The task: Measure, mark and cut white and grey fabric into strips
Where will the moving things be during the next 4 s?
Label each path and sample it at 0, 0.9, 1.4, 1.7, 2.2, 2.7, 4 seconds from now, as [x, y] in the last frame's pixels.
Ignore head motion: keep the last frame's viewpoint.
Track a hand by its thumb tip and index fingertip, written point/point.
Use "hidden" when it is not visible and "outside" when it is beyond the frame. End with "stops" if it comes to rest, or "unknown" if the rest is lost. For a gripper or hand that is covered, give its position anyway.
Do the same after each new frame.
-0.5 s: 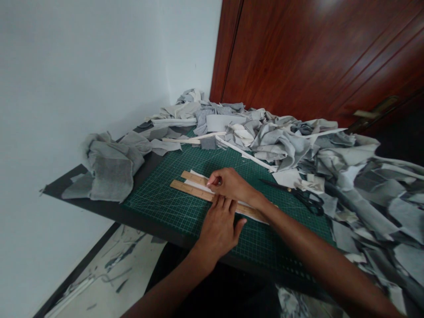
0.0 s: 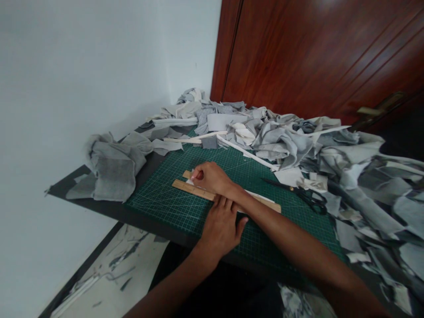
pink tailor's chalk: [191, 180] [188, 179] [193, 180] [217, 173] [261, 175] stops
left hand: [247, 218]/[240, 202] [244, 218]/[239, 203] [245, 218]/[238, 204] [247, 217]/[240, 194] [243, 217]/[241, 193] [242, 209]/[248, 194] [253, 194]/[263, 201]
right hand: [193, 181]/[192, 181] [188, 180]/[188, 182] [193, 182]/[192, 183] [219, 174]/[217, 175] [266, 196]/[260, 193] [270, 206]/[264, 202] [321, 199]/[312, 189]

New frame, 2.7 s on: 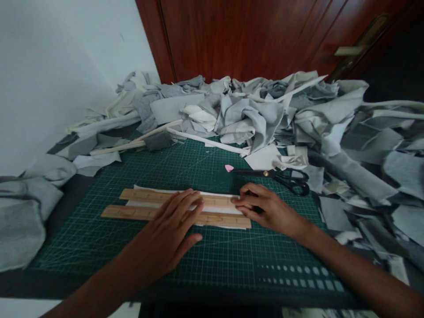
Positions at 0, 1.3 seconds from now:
left hand: [199, 230]/[207, 205] [217, 200]/[232, 205]
right hand: [240, 210]/[233, 206] [301, 180]/[290, 171]

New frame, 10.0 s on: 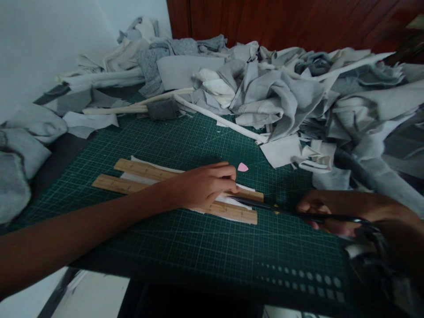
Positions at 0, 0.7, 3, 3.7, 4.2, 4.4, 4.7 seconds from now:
black tailor's scissors: hidden [292, 211] hidden [278, 211] [274, 210] stops
left hand: [228, 187]/[239, 197] [228, 186]/[237, 198] [229, 189]/[241, 197] [220, 184]/[242, 186] stops

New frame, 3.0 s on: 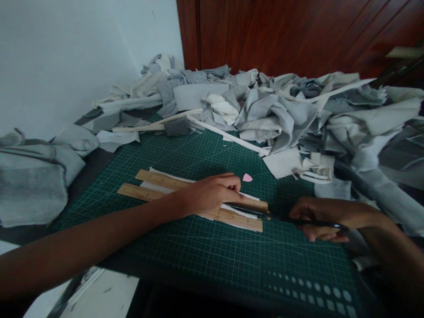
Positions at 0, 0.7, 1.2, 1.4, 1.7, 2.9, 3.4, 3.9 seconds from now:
black tailor's scissors: hidden [283, 219] [279, 217] [279, 217] [279, 217] [269, 213] stops
left hand: [236, 197]/[248, 205] [228, 192]/[248, 194] [230, 189]/[247, 193] stops

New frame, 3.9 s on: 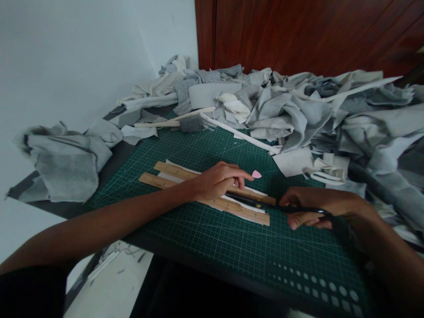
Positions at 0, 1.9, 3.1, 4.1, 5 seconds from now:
black tailor's scissors: [276, 208] [275, 208] [270, 206] [267, 205] [265, 205]
left hand: [237, 180]/[255, 184] [193, 191]/[202, 185] stops
right hand: [286, 231]/[297, 221] [287, 223]/[297, 220] [280, 224]/[290, 221] [275, 221]/[288, 219] [273, 217]/[285, 216]

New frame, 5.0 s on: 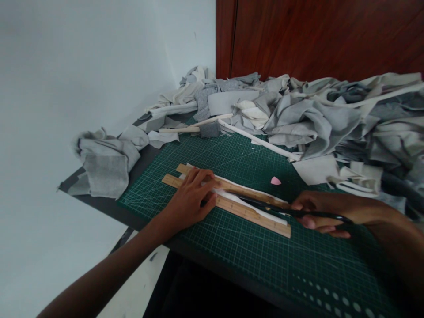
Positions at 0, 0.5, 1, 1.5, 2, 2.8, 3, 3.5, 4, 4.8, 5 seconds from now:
black tailor's scissors: [287, 211] [287, 212] [286, 211] [285, 211] [285, 211] [273, 211] [269, 211] [268, 211] stops
left hand: [213, 193]/[221, 188] [213, 193]/[221, 188] [213, 193]/[221, 188] [213, 193]/[221, 188] [212, 193]/[220, 188] [212, 195]/[217, 181] [212, 195]/[217, 182] [212, 196]/[216, 183] [212, 195]/[216, 183] [212, 195]/[214, 181] [212, 196]/[215, 180]

